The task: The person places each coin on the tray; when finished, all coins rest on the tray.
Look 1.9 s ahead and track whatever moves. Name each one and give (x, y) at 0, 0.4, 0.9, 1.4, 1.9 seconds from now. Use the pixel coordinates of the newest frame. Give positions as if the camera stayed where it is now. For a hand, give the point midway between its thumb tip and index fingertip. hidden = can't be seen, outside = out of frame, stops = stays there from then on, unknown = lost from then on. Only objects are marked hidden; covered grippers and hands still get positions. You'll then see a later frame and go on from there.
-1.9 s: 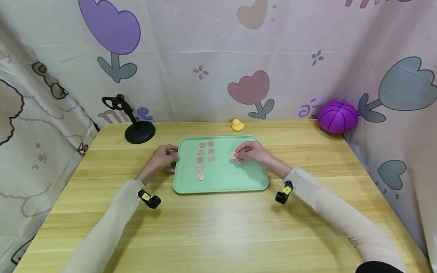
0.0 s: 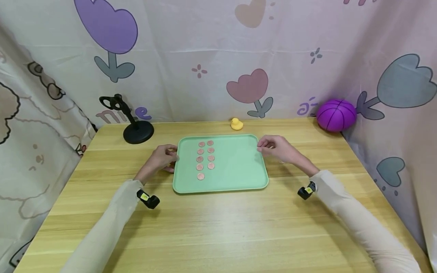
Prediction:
copper coin: (281, 160) (281, 160) (280, 160) (273, 148) (222, 164)
right hand: (255, 149) (280, 154) (276, 160) (268, 151) (219, 165)

